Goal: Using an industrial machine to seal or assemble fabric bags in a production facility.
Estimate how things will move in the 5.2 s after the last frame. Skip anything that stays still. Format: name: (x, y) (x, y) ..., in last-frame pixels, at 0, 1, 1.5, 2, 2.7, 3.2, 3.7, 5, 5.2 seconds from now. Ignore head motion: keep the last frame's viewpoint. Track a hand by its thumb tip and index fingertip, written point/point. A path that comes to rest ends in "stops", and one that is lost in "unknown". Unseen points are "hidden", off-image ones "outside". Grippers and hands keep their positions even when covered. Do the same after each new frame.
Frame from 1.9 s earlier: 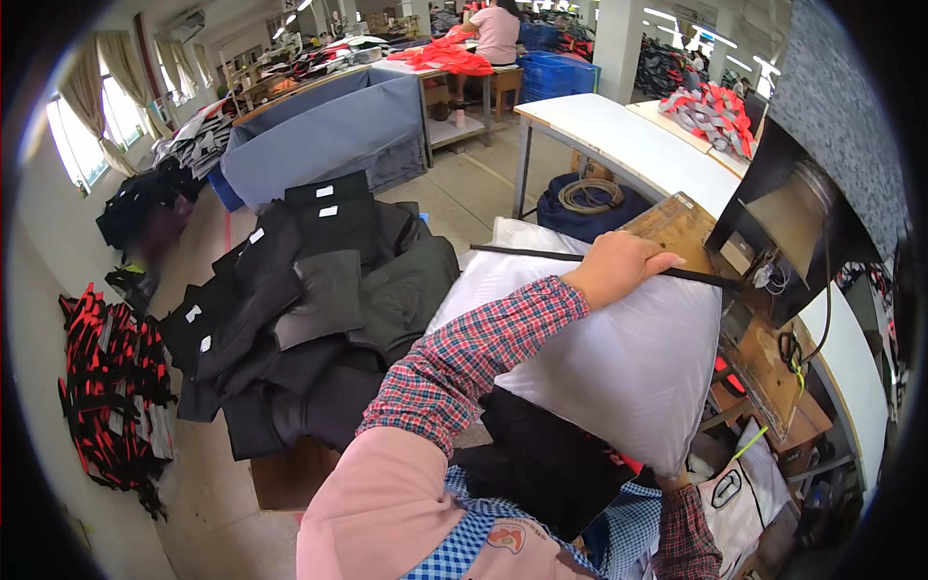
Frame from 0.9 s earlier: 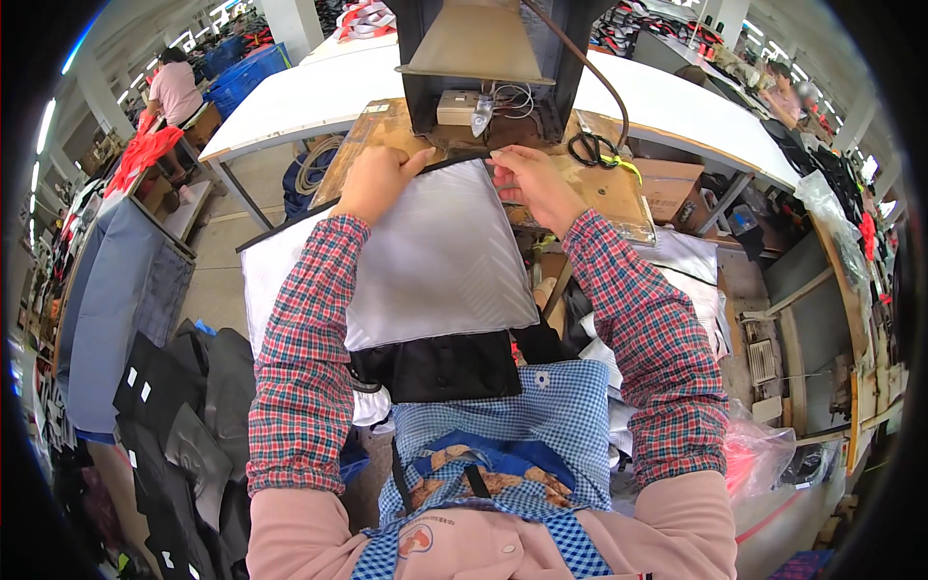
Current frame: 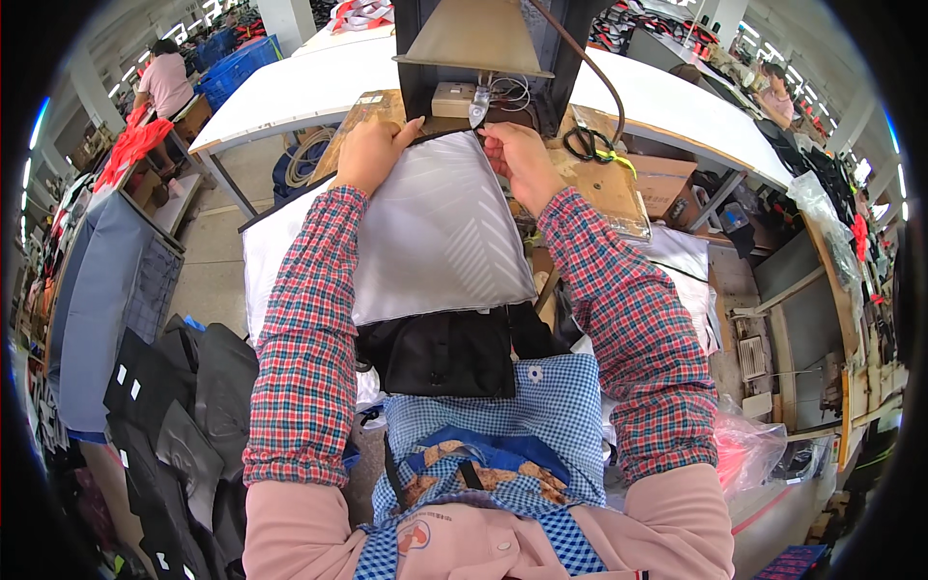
white-lined fabric bag with black trim: (420, 246) (393, 287) (384, 425) (627, 431) (552, 443) (536, 445) (552, 352) (548, 311) (551, 314)
left hand: (419, 124)/(398, 141) (344, 173)/(329, 194) (254, 403)/(219, 394) (663, 563)/(640, 541) (631, 573)/(651, 547) (532, 398)/(532, 384) (457, 176)/(466, 191) (468, 116)/(465, 121) (441, 106)/(439, 116)
right hand: (487, 126)/(484, 133) (527, 253)/(528, 247) (471, 322)/(467, 315) (650, 299)/(642, 302) (515, 368)/(529, 353) (538, 310)/(553, 315) (548, 200)/(574, 212) (542, 144)/(563, 153) (549, 146)/(570, 153)

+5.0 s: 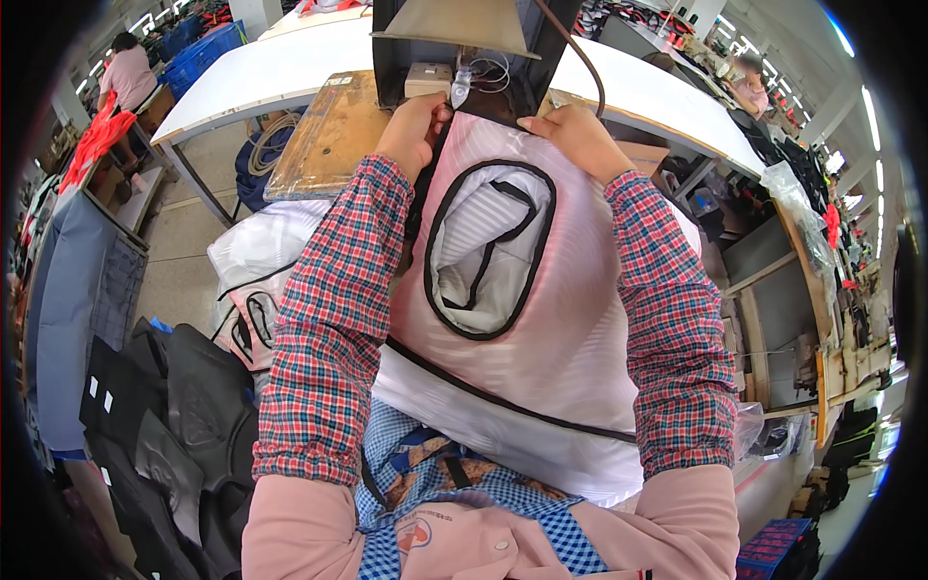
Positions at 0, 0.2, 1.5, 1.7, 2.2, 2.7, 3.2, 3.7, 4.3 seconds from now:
white-lined fabric bag with black trim: (529, 297) (532, 300) (512, 345) (512, 318) (509, 266) (508, 238) (509, 228) (528, 235) (710, 324)
left hand: (445, 96)/(442, 101) (417, 86)/(415, 95) (489, 303)/(502, 284) (466, 242)/(481, 231) (451, 144)/(450, 156) (439, 116)/(437, 123) (441, 105)/(441, 110) (366, 94)/(374, 103) (382, 381)/(370, 376)
right hand: (524, 126)/(544, 135) (531, 128)/(551, 136) (574, 306)/(586, 303) (563, 259)/(580, 266) (534, 174)/(555, 181) (513, 137)/(533, 143) (515, 128)/(539, 139) (557, 153)/(570, 159) (840, 292)/(834, 311)

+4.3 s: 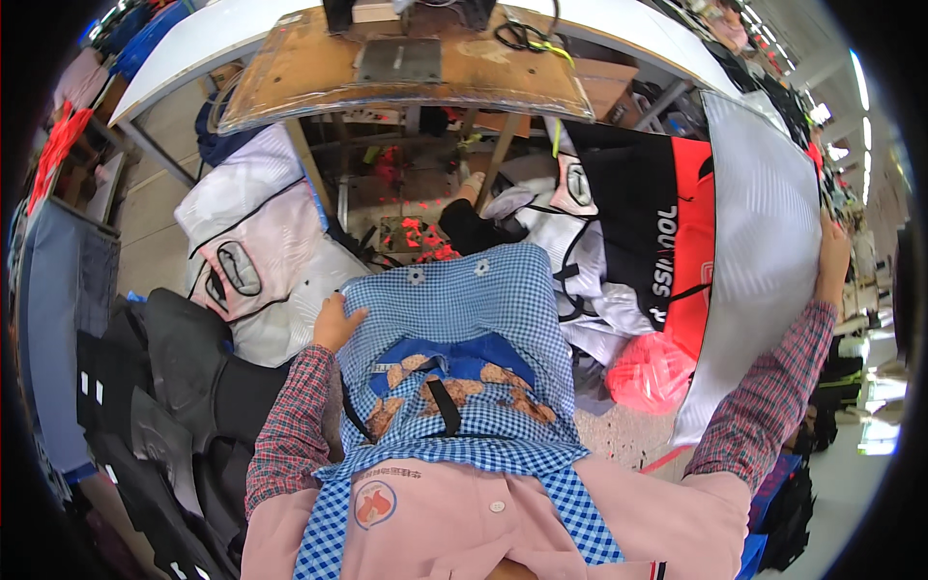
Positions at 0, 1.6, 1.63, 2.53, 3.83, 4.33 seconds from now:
white-lined fabric bag with black trim: (689, 239) (617, 194) stops
white-lined fabric bag with black trim: (261, 254) (261, 254) (261, 254) (325, 359) (357, 239) (366, 203)
left hand: (354, 306)/(342, 303) (316, 308)/(314, 299) (303, 301)/(301, 295) (395, 456)/(396, 432) (321, 95)/(308, 100) (334, 60)/(325, 63)
right hand: (825, 206)/(819, 226) (586, 317)/(587, 316) (583, 314)/(583, 312) (368, 304)/(360, 295) (411, 67)/(406, 63) (409, 34)/(407, 49)

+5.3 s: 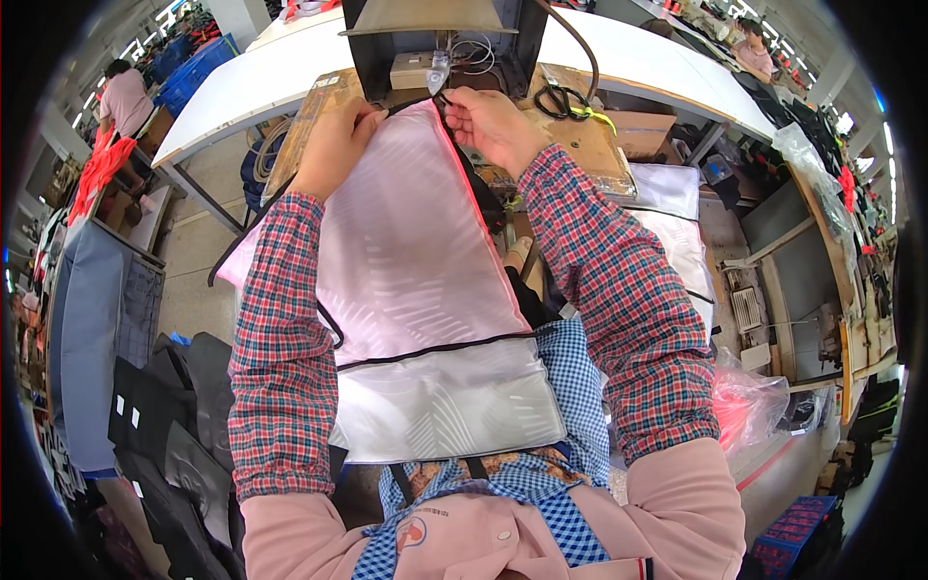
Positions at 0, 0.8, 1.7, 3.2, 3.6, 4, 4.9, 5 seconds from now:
white-lined fabric bag with black trim: (413, 283) (400, 289) (347, 502) (401, 239) (397, 225) (394, 219) (587, 409) (596, 430)
right hand: (446, 93)/(443, 102) (494, 166)/(498, 168) (280, 414)/(274, 440) (448, 103)/(448, 117) (448, 88)/(443, 102) (456, 78)/(452, 89) (711, 458)/(747, 413) (726, 469)/(755, 440)

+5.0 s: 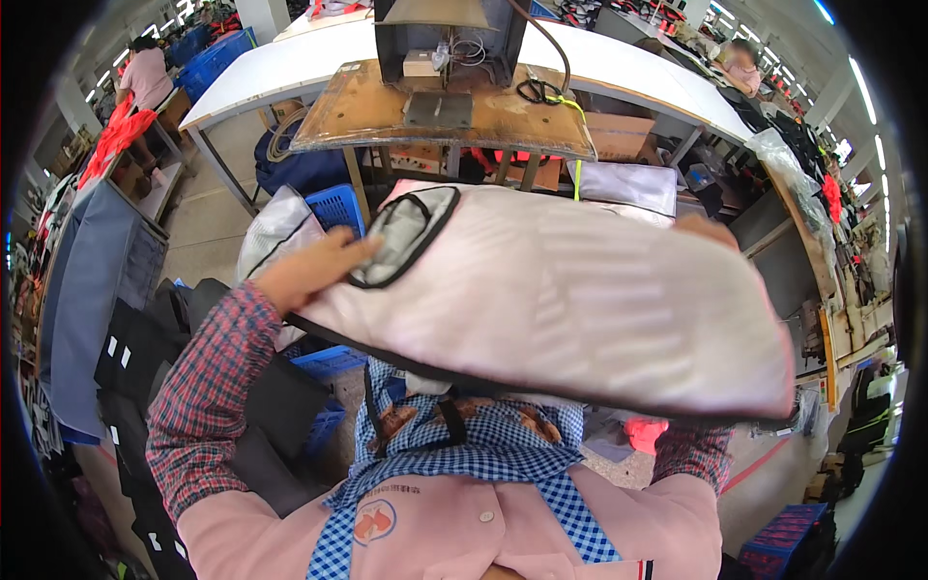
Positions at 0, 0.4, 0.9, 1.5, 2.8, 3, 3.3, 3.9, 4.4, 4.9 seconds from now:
white-lined fabric bag with black trim: (551, 297) (543, 356) (554, 354) (559, 336) (536, 296) (526, 283) (513, 245) (504, 195) stops
left hand: (382, 242)/(378, 260) (467, 313)/(464, 290) (508, 361)/(490, 333) (512, 352)/(503, 323) (477, 312)/(462, 276) (426, 207)/(425, 218) (436, 101)/(443, 120) (422, 72)/(429, 92) (421, 64)/(429, 80) (411, 65)/(421, 80)
right hand: (672, 306)/(684, 260) (690, 358)/(685, 338) (504, 252)/(498, 252) (536, 263)/(531, 263) (516, 187)/(527, 194) (510, 157)/(526, 170) (493, 124)/(510, 139) (475, 85)/(492, 96) (472, 75)/(488, 82) (475, 75)/(491, 82)

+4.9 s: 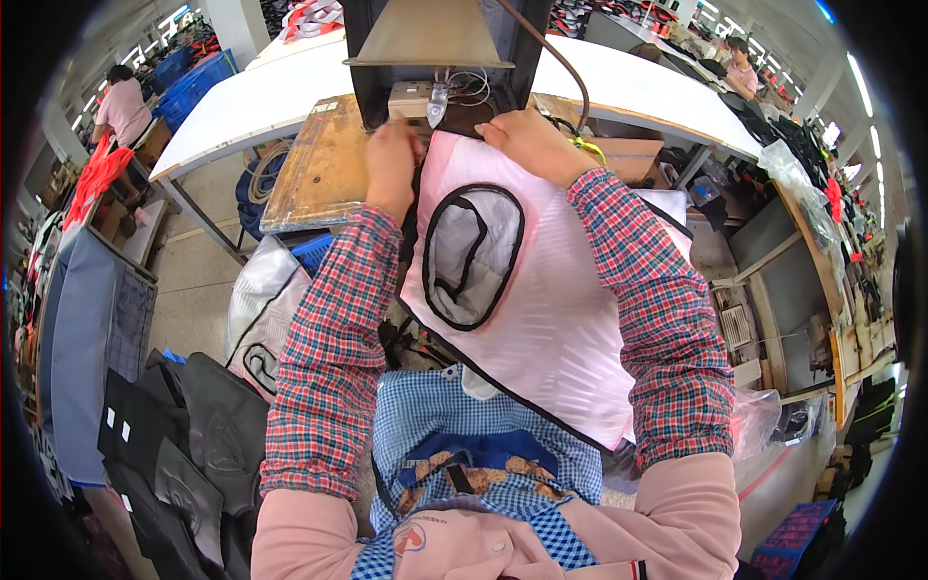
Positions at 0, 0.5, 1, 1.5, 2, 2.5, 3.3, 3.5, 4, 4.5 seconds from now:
white-lined fabric bag with black trim: (529, 283) (568, 340) (673, 480) (559, 473) (524, 398) (494, 301) (492, 254) (491, 249) stops
left hand: (398, 115)/(412, 134) (439, 375)/(474, 369) (681, 510)/(688, 494) (571, 377)/(577, 379) (427, 236)/(446, 245) (420, 167)/(427, 190) (423, 127)/(438, 147) (424, 125)/(435, 143) (425, 139)/(431, 139) (424, 140)/(428, 140)
right hand: (483, 130)/(502, 136) (552, 201)/(572, 203) (774, 250)/(756, 208) (608, 391)/(618, 354) (539, 283)/(564, 274) (503, 183)/(526, 190) (495, 144)/(516, 154) stops

